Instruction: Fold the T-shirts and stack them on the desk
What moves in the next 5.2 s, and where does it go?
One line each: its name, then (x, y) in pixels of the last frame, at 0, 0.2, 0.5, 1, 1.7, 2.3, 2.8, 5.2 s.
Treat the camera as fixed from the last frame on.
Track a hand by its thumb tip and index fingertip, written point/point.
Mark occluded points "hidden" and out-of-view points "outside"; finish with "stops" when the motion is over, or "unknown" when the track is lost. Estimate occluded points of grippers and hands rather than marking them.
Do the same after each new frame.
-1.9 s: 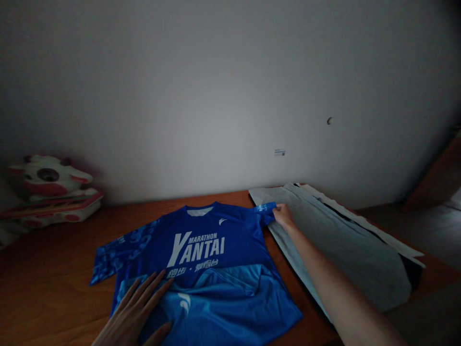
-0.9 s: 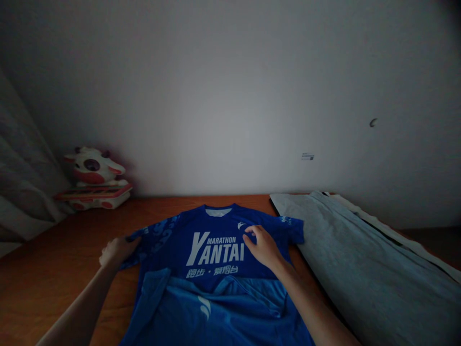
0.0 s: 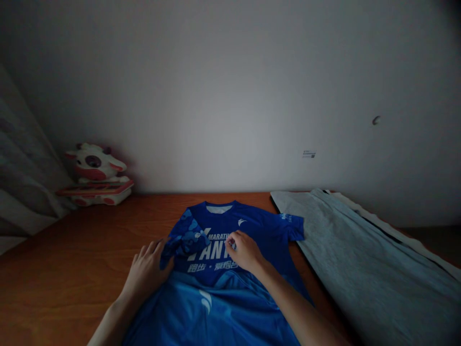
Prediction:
left hand: (171, 254)/(170, 239) (170, 254)/(170, 247) (169, 255)/(171, 249) (169, 261)/(174, 256) (178, 271)/(177, 256) (168, 259)/(164, 262) (166, 254)/(166, 251) (199, 245)/(201, 231)
right hand: (229, 243)/(227, 244) (211, 238)/(215, 240) (207, 246)/(206, 238) (210, 244)/(203, 237) (214, 241)/(209, 232) (180, 282)/(189, 273) (174, 304)/(182, 312) (260, 225)/(261, 226)

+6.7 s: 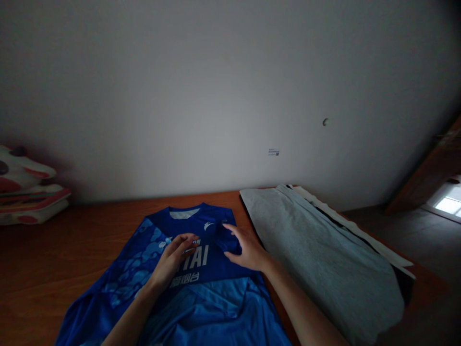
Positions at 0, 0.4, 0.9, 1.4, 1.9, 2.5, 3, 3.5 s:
left hand: (191, 236)/(193, 237) (198, 239)/(199, 237) (208, 236)/(211, 233) (202, 229)/(201, 225) (195, 234)/(198, 231) (195, 237)/(197, 235) (218, 223)/(220, 214) (218, 222)/(215, 215)
right hand: (229, 250)/(225, 225) (231, 260)/(229, 241) (237, 248)/(233, 246) (239, 249)/(237, 248) (244, 250)/(234, 244) (242, 254)/(237, 252) (248, 251)/(239, 246) (242, 249)/(238, 245)

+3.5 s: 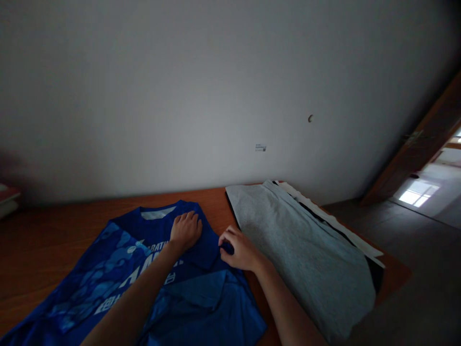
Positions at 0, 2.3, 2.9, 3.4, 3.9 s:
blue marathon T-shirt: (160, 279) (127, 333) (129, 343) (130, 332) (135, 330)
left hand: (200, 222)/(199, 215) outside unknown
right hand: (224, 251)/(220, 247) (227, 296)/(230, 298) outside (232, 299)/(241, 293) (237, 284)/(228, 277)

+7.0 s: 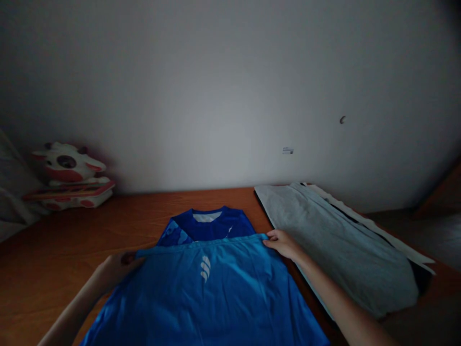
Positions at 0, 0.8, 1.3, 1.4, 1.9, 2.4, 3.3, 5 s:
blue marathon T-shirt: (205, 284) (205, 261) (204, 258) (204, 258) (204, 258) (204, 258) (204, 258) (209, 267)
right hand: (264, 242)/(265, 239) (258, 213)/(253, 211) (237, 217)/(238, 209) (232, 223)/(234, 213) (233, 229)/(236, 218) (225, 229)/(225, 218) (230, 230)/(229, 223) (248, 236)/(253, 229)

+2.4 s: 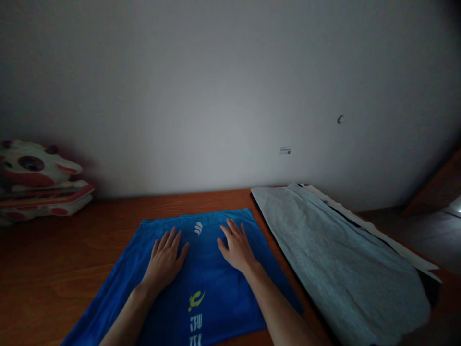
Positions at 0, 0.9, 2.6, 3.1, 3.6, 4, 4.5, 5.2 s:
blue marathon T-shirt: (197, 273) (197, 273) (202, 283) (224, 265) (311, 232) (331, 247) stops
left hand: (186, 247)/(180, 233) (185, 250)/(179, 235) (155, 253)/(157, 252) unknown
right hand: (220, 239)/(220, 226) (225, 240)/(224, 231) (245, 246)/(250, 236) (277, 253)/(274, 251) (378, 223)/(371, 227) (300, 236)/(301, 234) (232, 233)/(232, 236) (228, 240)/(230, 230)

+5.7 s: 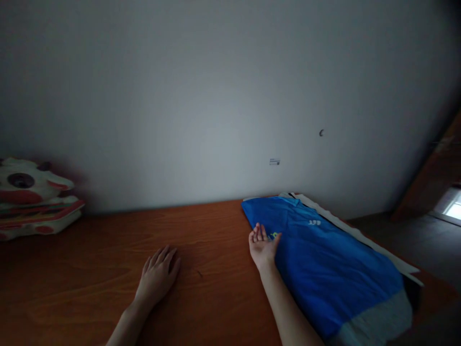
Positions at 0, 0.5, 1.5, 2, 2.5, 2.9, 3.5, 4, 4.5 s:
blue marathon T-shirt: (324, 258) (323, 259) (212, 273) (205, 281) (86, 267) (16, 286) stops
gray T-shirt: (378, 321) (378, 321) (378, 321) (378, 321) (378, 321) (378, 321) (333, 260) (288, 254) (239, 265)
left hand: (177, 260)/(175, 250) (177, 260)/(175, 250) (189, 259)/(189, 250) (211, 281)/(213, 273) (82, 269)/(116, 247) (120, 259)/(131, 254) (144, 254)/(148, 255) (177, 250)/(186, 251) (204, 275)/(203, 268)
right hand: (281, 230)/(262, 226) (272, 230)/(263, 226) (208, 272)/(211, 248) (207, 268)/(208, 253) (219, 248)/(222, 241) (264, 230)/(248, 235) (266, 230)/(264, 233) (214, 262)/(225, 283) (235, 227)/(234, 235)

